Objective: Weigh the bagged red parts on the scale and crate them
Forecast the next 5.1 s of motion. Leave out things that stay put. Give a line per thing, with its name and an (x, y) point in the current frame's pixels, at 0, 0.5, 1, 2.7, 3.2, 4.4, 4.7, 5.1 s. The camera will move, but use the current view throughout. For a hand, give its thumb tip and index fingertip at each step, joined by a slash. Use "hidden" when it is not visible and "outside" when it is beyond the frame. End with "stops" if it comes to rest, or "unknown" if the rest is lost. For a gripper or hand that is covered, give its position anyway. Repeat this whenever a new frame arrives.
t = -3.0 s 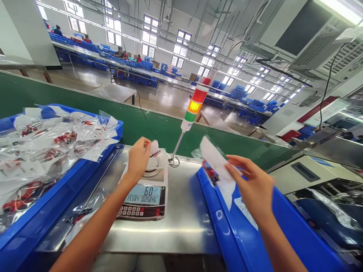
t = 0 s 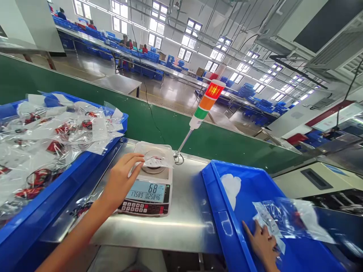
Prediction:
clear bag of red parts: (154, 160) (154, 160) (148, 133) hidden hidden hidden hidden hidden
clear bag of red parts: (268, 225) (273, 221) (198, 153) (158, 154) (86, 107) hidden hidden hidden
clear bag of red parts: (298, 219) (298, 219) (298, 219) (269, 210) (149, 160) (154, 160) (154, 160) (133, 133)
clear bag of red parts: hidden hidden hidden hidden (287, 230) (256, 212) (292, 215) (176, 149)
left hand: (141, 161)/(145, 162) (153, 165)/(157, 165) (139, 136)/(139, 136) (143, 159)/(150, 160) (62, 91)/(60, 92) (133, 168)/(139, 166) (145, 164)/(151, 164) (116, 119)/(119, 119)

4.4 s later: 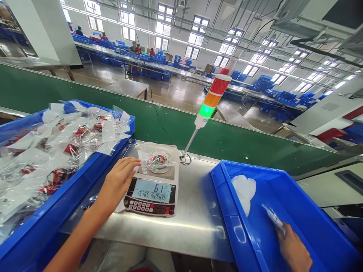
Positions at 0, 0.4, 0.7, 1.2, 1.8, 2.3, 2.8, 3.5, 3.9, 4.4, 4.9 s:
clear bag of red parts: (156, 159) (156, 159) (136, 134) hidden hidden hidden hidden hidden hidden hidden hidden
clear bag of red parts: (275, 219) (320, 225) (179, 149) (159, 158) (159, 158) (159, 158) (166, 156) (92, 122) hidden hidden hidden
clear bag of red parts: hidden hidden hidden hidden (283, 230) (283, 230) (286, 230) (157, 157) stops
clear bag of red parts: hidden hidden hidden hidden hidden hidden hidden (278, 220) (278, 220) (287, 225) (257, 188)
left hand: (137, 168)/(143, 166) (149, 164)/(155, 164) (120, 121)/(123, 121) (110, 144)/(112, 141) (112, 214)/(109, 199) (153, 167)/(156, 162) (164, 160)/(167, 158) (87, 111)/(85, 109) (122, 147)/(126, 145) (150, 158)/(154, 157) (143, 163)/(150, 162)
right hand: (278, 223)/(281, 223) (300, 224)/(301, 214) (185, 158)/(180, 148) (206, 186)/(200, 176) (234, 199)/(230, 191) (277, 246)/(270, 236) (285, 244)/(287, 246) (167, 155)/(164, 151) (265, 207)/(270, 207) (287, 236)/(285, 231) (262, 198)/(263, 188)

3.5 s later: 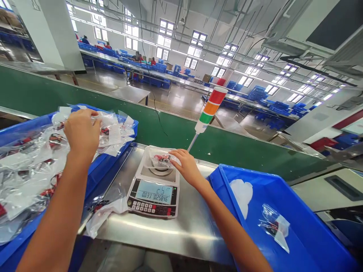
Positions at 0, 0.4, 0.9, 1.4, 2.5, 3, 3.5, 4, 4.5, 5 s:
clear bag of red parts: (275, 225) (275, 225) (282, 226) (252, 187) (164, 157) (164, 157) (164, 157) (164, 157) (165, 153) (72, 102)
clear bag of red parts: hidden hidden (295, 235) (295, 235) (295, 235) (295, 235) (283, 230) (268, 207) (197, 136) (162, 163)
left hand: (101, 115)/(97, 114) (131, 148)/(133, 147) (155, 159)/(158, 159) (147, 165)/(154, 164) (99, 129)/(92, 118) (121, 148)/(118, 141) (148, 164)/(152, 161) (166, 162)/(168, 166) (163, 155)/(165, 157) (56, 107)/(63, 110)
right hand: (170, 158)/(167, 154) (262, 211)/(267, 211) (283, 239)/(282, 235) (257, 198)/(259, 190) (247, 188)/(246, 186) (269, 227)/(273, 223) (282, 243)/(279, 238) (290, 206)/(293, 203) (214, 125)/(217, 124) (181, 157)/(180, 155)

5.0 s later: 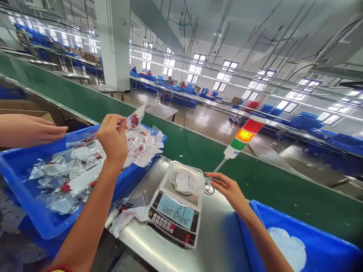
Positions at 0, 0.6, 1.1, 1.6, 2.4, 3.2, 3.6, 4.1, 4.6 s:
clear bag of red parts: (187, 183) (187, 183) (187, 183) (187, 183) (173, 149) hidden hidden hidden hidden
clear bag of red parts: hidden hidden outside outside (204, 179) (187, 181) (187, 181) (183, 181) (163, 136)
clear bag of red parts: (128, 212) (128, 212) (128, 212) (128, 212) (128, 212) (128, 212) (128, 212) (131, 210) (165, 186)
left hand: (125, 121)/(128, 123) (147, 163)/(155, 157) (158, 156)/(156, 151) (187, 193)/(195, 187) (168, 141)/(168, 142) (152, 193)/(150, 191) (135, 218)/(138, 202) (123, 214)/(127, 207) (156, 188)/(164, 181)
right hand: (210, 179)/(207, 176) (260, 238)/(250, 225) (289, 256)/(275, 245) outside (211, 188)/(202, 178) (245, 239)/(239, 230) (241, 235)/(237, 229) (191, 186)/(188, 183) (176, 120)/(174, 123)

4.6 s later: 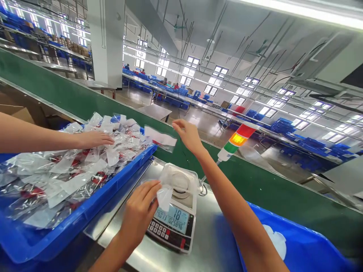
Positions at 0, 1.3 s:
clear bag of red parts: (164, 193) (176, 179)
left hand: (154, 195)/(163, 187) (145, 179)/(147, 172)
right hand: (175, 124)/(173, 127) (211, 212)/(210, 203)

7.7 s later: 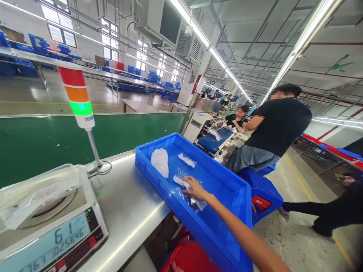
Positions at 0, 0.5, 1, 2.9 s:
clear bag of red parts: (40, 198) (40, 198) (51, 195) hidden
clear bag of red parts: (183, 182) (205, 191) (185, 179) (33, 205)
clear bag of red parts: (187, 160) (187, 160) (187, 160) (166, 170)
right hand: (183, 190)/(182, 178) (202, 190)/(201, 190) (184, 186)/(185, 173) (166, 171)/(170, 168)

